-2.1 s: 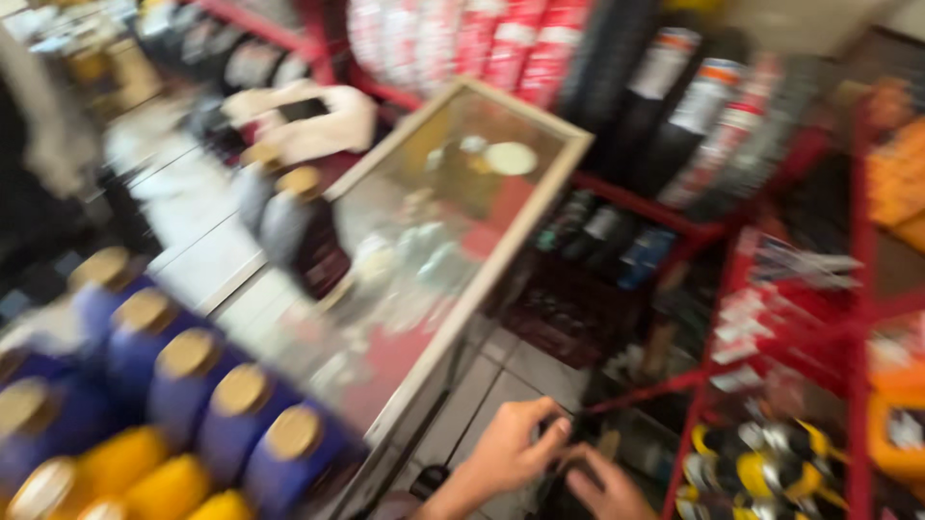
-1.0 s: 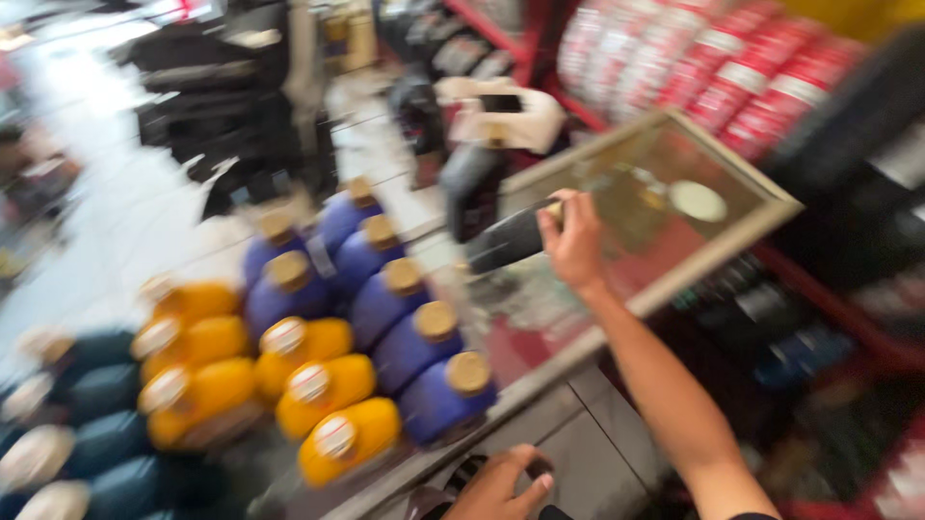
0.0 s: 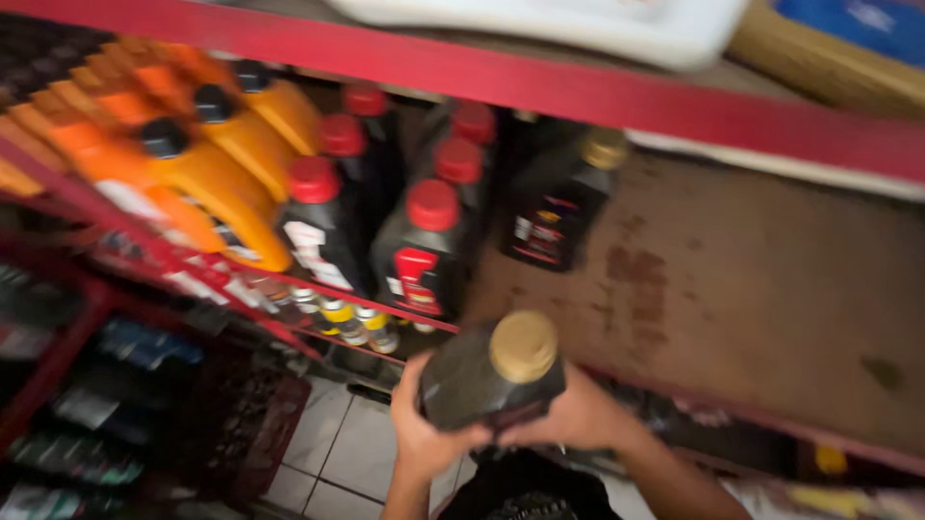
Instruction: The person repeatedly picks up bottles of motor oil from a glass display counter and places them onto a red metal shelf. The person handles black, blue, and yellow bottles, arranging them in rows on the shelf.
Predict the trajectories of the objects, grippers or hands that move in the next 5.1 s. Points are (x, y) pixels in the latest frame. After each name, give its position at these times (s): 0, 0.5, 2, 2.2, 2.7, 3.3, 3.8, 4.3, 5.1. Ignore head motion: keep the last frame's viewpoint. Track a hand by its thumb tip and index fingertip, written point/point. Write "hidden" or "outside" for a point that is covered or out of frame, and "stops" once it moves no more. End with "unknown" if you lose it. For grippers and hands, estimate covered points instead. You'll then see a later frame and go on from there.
black oil bottle with gold cap: (488, 378) (559, 264) (555, 206) stops
black oil bottle with gold cap: outside outside outside outside outside outside outside outside (357, 385)
left hand: (489, 433)/(446, 354) (541, 286)/(512, 227) (403, 408)/(404, 393) (333, 480)/(331, 466) outside outside outside outside (341, 412)/(315, 366)
right hand: (501, 435)/(502, 343) (550, 298)/(594, 244) (423, 387)/(420, 375) (343, 428)/(336, 423) outside outside outside outside unknown

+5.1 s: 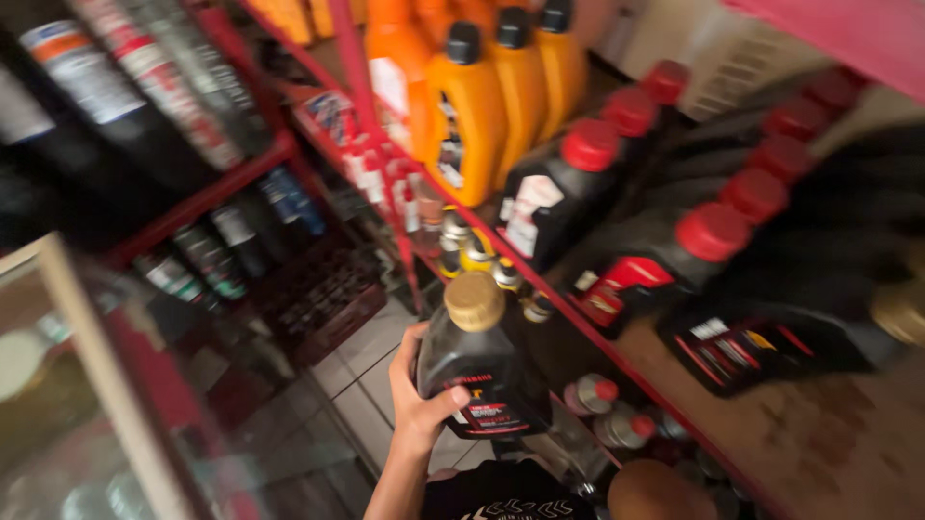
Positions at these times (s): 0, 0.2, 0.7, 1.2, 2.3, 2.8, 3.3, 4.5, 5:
black oil bottle with gold cap: (481, 368) (546, 380) (726, 393) (765, 369) (741, 365) (731, 362) (745, 361) (743, 388) (743, 388)
left hand: (465, 391)/(449, 325) (542, 423)/(527, 336) (692, 438)/(705, 335) (731, 394)/(748, 307) (695, 404)/(681, 298) (694, 384)/(692, 307) (696, 385)/(697, 306) (456, 385)/(450, 368) outside

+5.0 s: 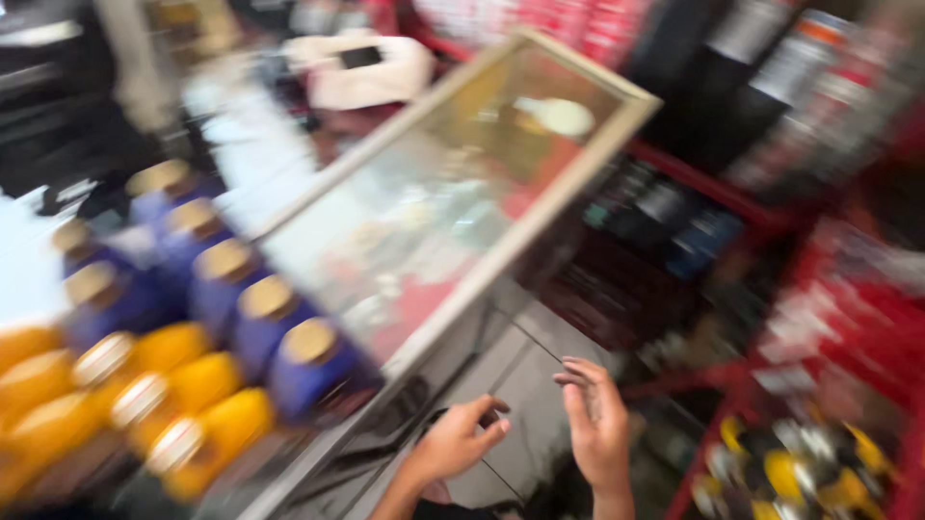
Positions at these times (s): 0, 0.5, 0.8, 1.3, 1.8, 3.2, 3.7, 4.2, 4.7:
blue Yamaha oil bottle with gold cap: (321, 371) (321, 371) (321, 371) (326, 368) (412, 366) outside outside outside outside
left hand: (508, 424)/(505, 407) (391, 454)/(398, 428) (348, 450)/(349, 441) (340, 438)/(290, 413) (412, 407)/(359, 366) outside outside outside outside
right hand: (567, 385)/(565, 364) (447, 387)/(444, 364) (390, 394)/(390, 349) (354, 405)/(342, 344) (430, 375)/(419, 323) outside outside outside outside

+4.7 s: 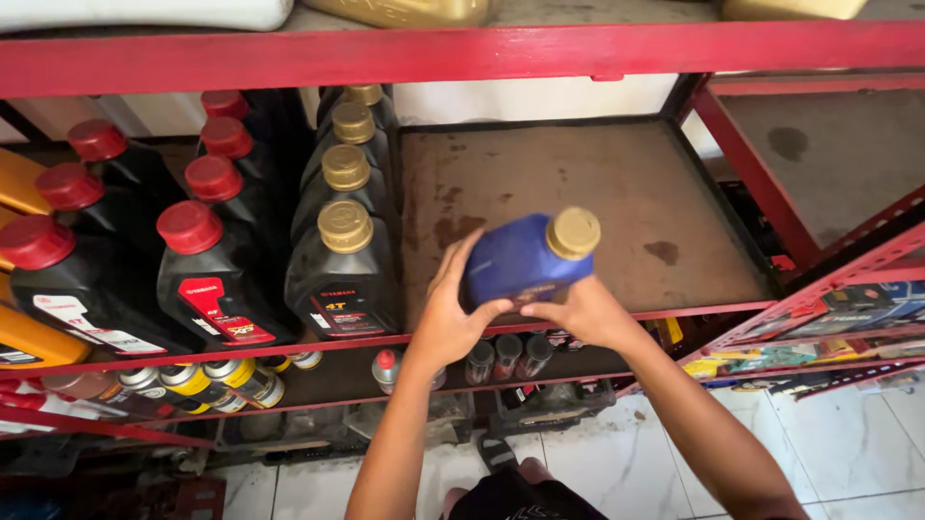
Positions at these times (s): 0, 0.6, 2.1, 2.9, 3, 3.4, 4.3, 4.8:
blue Yamaha oil bottle with gold cap: (526, 263) (516, 236) (448, 97) (439, 127) stops
left hand: (511, 305)/(481, 230) (504, 298)/(459, 230) (504, 294)/(455, 254) (493, 281)/(453, 249) (480, 285)/(456, 255) (371, 419)/(374, 410) outside outside
right hand: (529, 311)/(531, 271) (517, 302)/(530, 247) (455, 136)/(470, 87) (445, 199)/(456, 157) (454, 240)/(448, 191) (398, 423)/(367, 415) outside outside

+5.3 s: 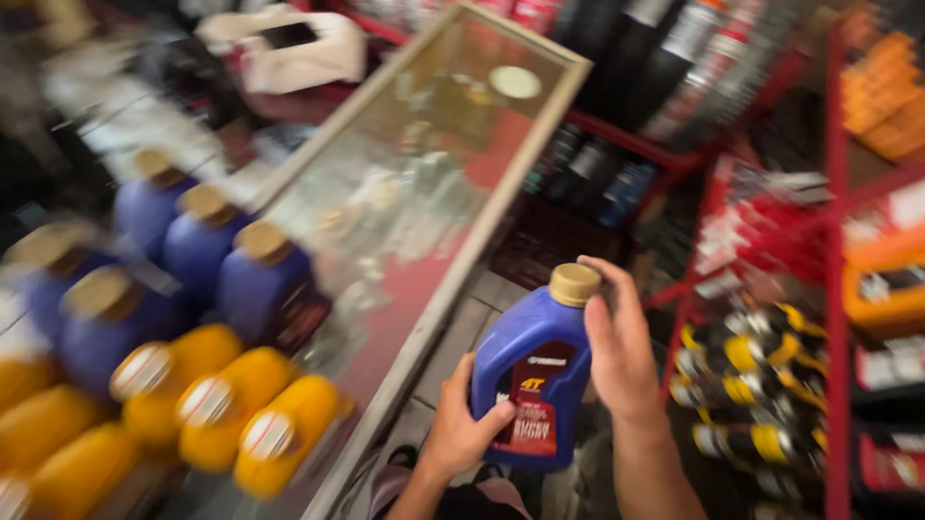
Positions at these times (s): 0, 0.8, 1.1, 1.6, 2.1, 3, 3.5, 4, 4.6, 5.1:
blue Yamaha oil bottle with gold cap: (532, 376) outside outside outside outside outside outside stops
left hand: (515, 406)/(495, 354) outside/(735, 510) outside outside outside outside outside (607, 478)/(615, 472) (473, 350)/(471, 332) (429, 375)/(424, 358)
right hand: (586, 302)/(587, 268) outside outside outside outside outside outside outside (511, 353)/(491, 342) (300, 309)/(282, 228)

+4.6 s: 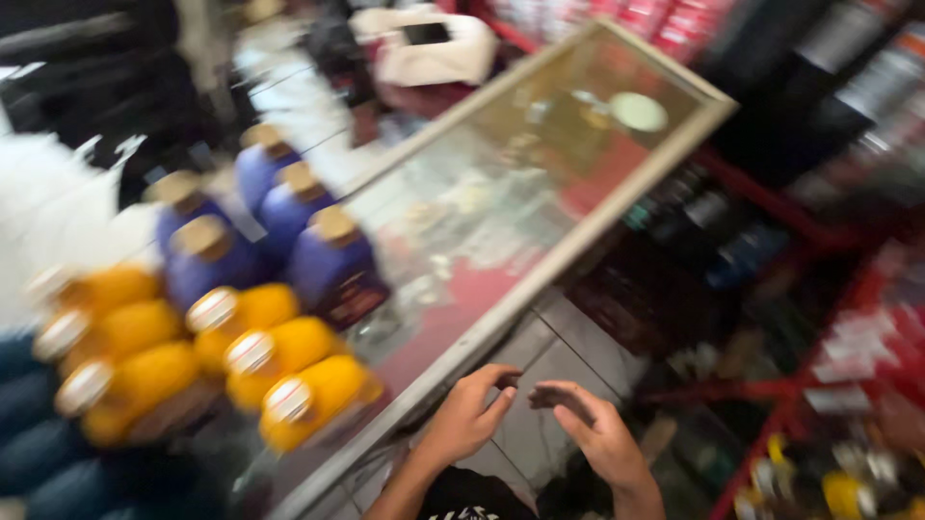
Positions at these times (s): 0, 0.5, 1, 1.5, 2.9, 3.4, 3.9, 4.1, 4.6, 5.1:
blue Yamaha oil bottle with gold cap: (338, 270) (341, 257) (427, 289) (599, 436) outside outside outside outside outside outside
left hand: (512, 392)/(516, 372) (460, 402)/(461, 382) (447, 395)/(436, 366) (582, 427)/(574, 356) outside outside outside outside outside outside
right hand: (552, 409)/(535, 389) (361, 299)/(368, 218) (423, 299)/(442, 255) (613, 424)/(644, 381) outside outside outside outside outside outside

